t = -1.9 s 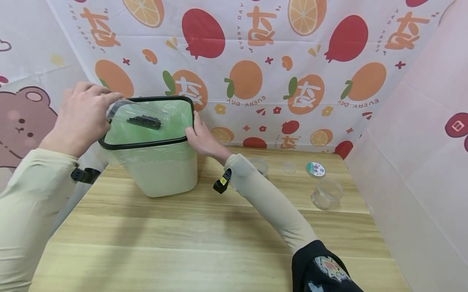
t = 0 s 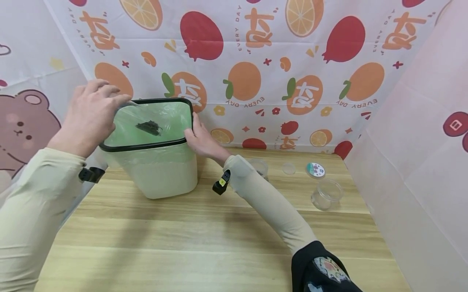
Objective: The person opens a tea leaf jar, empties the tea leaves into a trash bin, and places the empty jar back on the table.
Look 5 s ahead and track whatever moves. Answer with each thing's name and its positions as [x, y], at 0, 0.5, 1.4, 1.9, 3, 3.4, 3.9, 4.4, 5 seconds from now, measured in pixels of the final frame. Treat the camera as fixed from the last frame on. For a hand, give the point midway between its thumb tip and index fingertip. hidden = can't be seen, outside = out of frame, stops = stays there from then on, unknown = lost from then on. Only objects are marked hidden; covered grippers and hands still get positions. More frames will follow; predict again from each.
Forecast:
tall narrow clear jar: [139, 118] [140, 119] [142, 117] [143, 117] [137, 114] [131, 107] [133, 88] [150, 72] [188, 64]
left hand: [104, 104] [107, 102] [115, 98] [116, 100] [102, 101] [93, 98] [93, 96] [123, 85] [167, 89]
right hand: [177, 117] [177, 118] [177, 118] [178, 117] [177, 118] [177, 118] [175, 115] [188, 105] [218, 108]

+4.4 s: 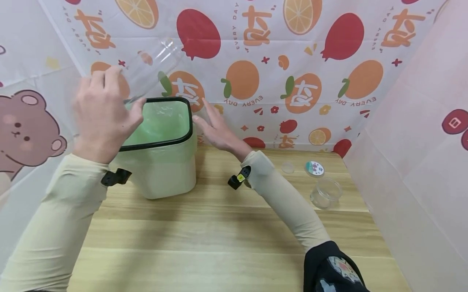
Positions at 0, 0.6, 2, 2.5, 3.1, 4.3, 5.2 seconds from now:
tall narrow clear jar: [146, 71] [181, 63] [256, 142] [276, 158] [289, 168] [297, 175] [299, 177]
left hand: [119, 85] [163, 89] [247, 153] [264, 169] [278, 178] [283, 185] [277, 179]
right hand: [185, 105] [216, 108] [280, 142] [289, 153] [295, 159] [306, 166] [312, 158]

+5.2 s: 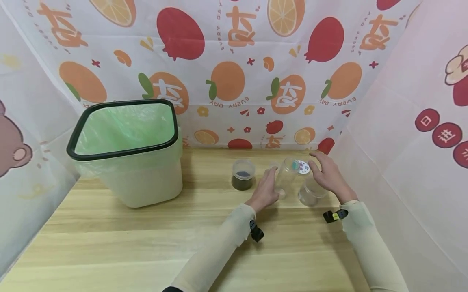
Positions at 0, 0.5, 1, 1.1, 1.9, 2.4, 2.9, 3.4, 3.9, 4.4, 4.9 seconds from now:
left hand: [265, 180] [254, 172] [223, 174] [218, 176] [196, 186] [191, 191] [190, 195] [190, 197] [190, 197] [193, 196] [197, 192]
right hand: [298, 157] [290, 146] [264, 139] [259, 141] [232, 151] [229, 157] [227, 165] [225, 168] [223, 171] [224, 167] [223, 161]

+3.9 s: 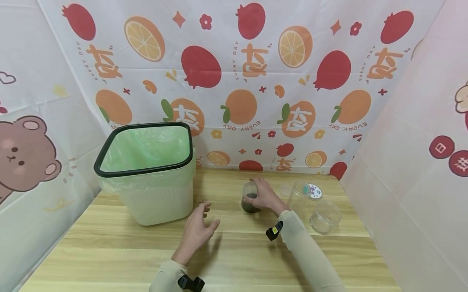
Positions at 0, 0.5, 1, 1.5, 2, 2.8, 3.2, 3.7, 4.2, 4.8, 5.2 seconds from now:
short wide clear tea jar: [251, 199] [252, 196] [250, 190] [244, 186] [240, 188] [237, 194] [235, 196] stops
wide clear jar lid: [252, 189] [253, 186] [253, 180] [249, 176] [246, 178] [243, 185] [243, 187] [243, 191] [244, 194] [243, 189] [243, 187]
left hand: [202, 213] [205, 212] [209, 208] [216, 199] [222, 195] [225, 196] [224, 198] stops
right hand: [234, 189] [236, 185] [235, 179] [230, 175] [226, 176] [223, 185] [224, 190] [223, 196] [224, 199] [221, 188] [226, 171]

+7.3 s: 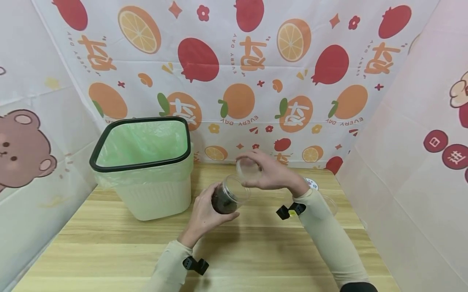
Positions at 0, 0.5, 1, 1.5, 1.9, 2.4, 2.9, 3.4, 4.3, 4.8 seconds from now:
short wide clear tea jar: [230, 195] [226, 196] [221, 197] [220, 197] [218, 197] [218, 197] [218, 197] [218, 195] [214, 188] [193, 169]
wide clear jar lid: [249, 169] [247, 153] [250, 158] [253, 169] [254, 179] [255, 183] [256, 184] [257, 184] hidden hidden
left hand: [219, 199] [215, 199] [210, 199] [208, 200] [206, 201] [207, 200] [206, 200] [204, 198] [200, 194] [178, 175]
right hand: [226, 173] [229, 151] [234, 155] [235, 165] [238, 175] [239, 178] [239, 182] [240, 173] [231, 153] [211, 141]

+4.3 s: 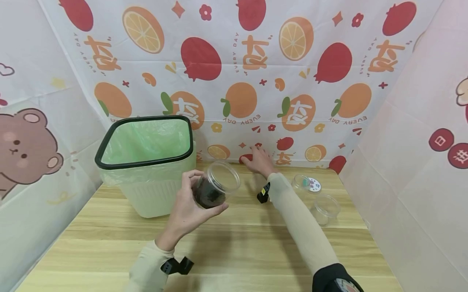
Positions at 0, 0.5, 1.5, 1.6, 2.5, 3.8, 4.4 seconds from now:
short wide clear tea jar: [216, 186] [195, 167] [143, 137] [140, 135] [108, 131] [113, 133] [118, 135]
left hand: [202, 191] [180, 173] [128, 142] [124, 140] [95, 134] [90, 137] [93, 136]
right hand: [233, 152] [214, 140] [178, 137] [174, 139] [154, 150] [153, 157] [153, 157]

